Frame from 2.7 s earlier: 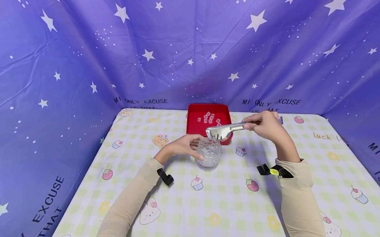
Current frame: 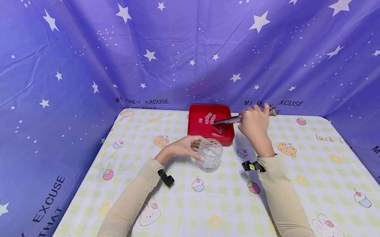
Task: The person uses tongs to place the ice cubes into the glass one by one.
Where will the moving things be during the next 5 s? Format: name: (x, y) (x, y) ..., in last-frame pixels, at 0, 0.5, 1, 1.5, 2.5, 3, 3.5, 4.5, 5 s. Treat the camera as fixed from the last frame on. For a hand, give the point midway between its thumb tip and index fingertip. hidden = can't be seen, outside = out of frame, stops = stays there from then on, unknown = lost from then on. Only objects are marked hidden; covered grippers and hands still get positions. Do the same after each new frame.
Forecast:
metal tongs: (239, 118) (238, 120) (239, 119) (238, 119) (244, 114) (245, 111) (245, 110) (244, 123) (243, 124)
clear ice cube: hidden hidden (217, 125) (216, 124) (214, 117) (213, 113) (211, 114) (210, 137) (210, 138)
right hand: (247, 118) (247, 120) (247, 119) (246, 119) (252, 112) (253, 108) (254, 107) (251, 120) (251, 121)

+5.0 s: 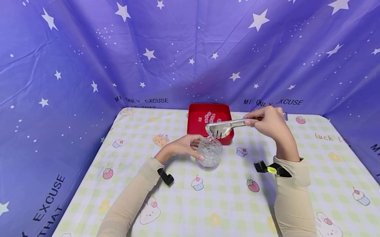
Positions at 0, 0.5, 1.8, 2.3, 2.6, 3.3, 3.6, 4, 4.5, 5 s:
metal tongs: (243, 122) (242, 123) (239, 103) (238, 108) (237, 110) (234, 113) stops
right hand: (251, 119) (249, 120) (245, 102) (242, 107) (240, 109) (237, 112) stops

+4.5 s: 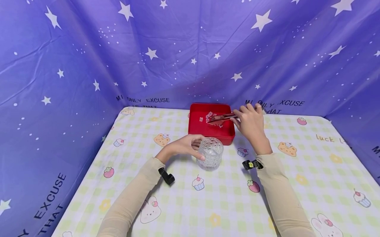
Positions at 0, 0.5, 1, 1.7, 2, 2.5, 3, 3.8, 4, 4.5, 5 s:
metal tongs: (233, 115) (233, 115) (233, 116) (239, 110) (241, 106) (244, 106) (244, 111) (245, 120) (244, 121) (240, 125) (239, 125)
clear ice cube: hidden hidden (209, 122) (208, 114) (206, 110) (206, 110) (207, 120) (209, 134) (209, 138) (207, 142) hidden
right hand: (237, 114) (237, 114) (238, 114) (243, 109) (246, 106) (251, 105) (253, 111) (255, 120) (253, 122) (247, 126) (245, 127)

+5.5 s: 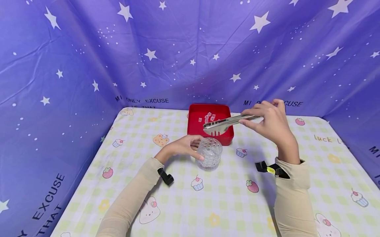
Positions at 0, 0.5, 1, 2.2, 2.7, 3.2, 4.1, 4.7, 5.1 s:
metal tongs: (239, 119) (243, 111) (242, 112) (228, 107) (226, 107) (226, 107) (231, 107) (239, 109) (242, 111)
clear ice cube: (206, 121) (206, 121) (206, 121) (206, 121) (206, 121) (207, 122) (206, 119) (208, 113) (207, 111)
right hand: (247, 119) (250, 110) (245, 111) (232, 108) (229, 108) (230, 108) (233, 107) (244, 108) (250, 110)

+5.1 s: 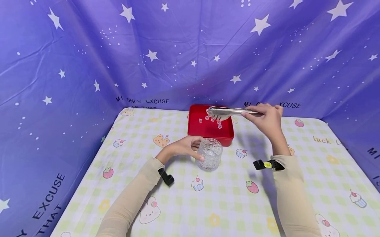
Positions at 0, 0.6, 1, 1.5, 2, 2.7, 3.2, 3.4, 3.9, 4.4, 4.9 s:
metal tongs: (242, 112) (248, 122) (246, 126) (245, 128) (245, 122) (245, 118) (240, 112) (237, 110) (233, 107) (228, 107) (224, 108)
clear ice cube: (208, 112) (211, 125) (210, 131) (212, 136) hidden hidden hidden hidden hidden hidden hidden
right hand: (250, 111) (257, 123) (255, 126) (253, 127) (253, 122) (252, 118) (244, 110) (241, 109) (237, 107) (232, 108) (228, 109)

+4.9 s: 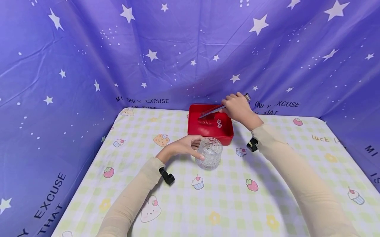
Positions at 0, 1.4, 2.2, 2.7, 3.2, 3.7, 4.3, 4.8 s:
metal tongs: (224, 107) (223, 109) (227, 107) (233, 105) (238, 106) (243, 110) (246, 117) (245, 118)
clear ice cube: (200, 119) (201, 119) (201, 116) (202, 110) (206, 105) (209, 110) (212, 120) (212, 122)
right hand: (227, 109) (227, 110) (230, 107) (239, 104) (247, 104) (252, 109) (254, 116) (254, 117)

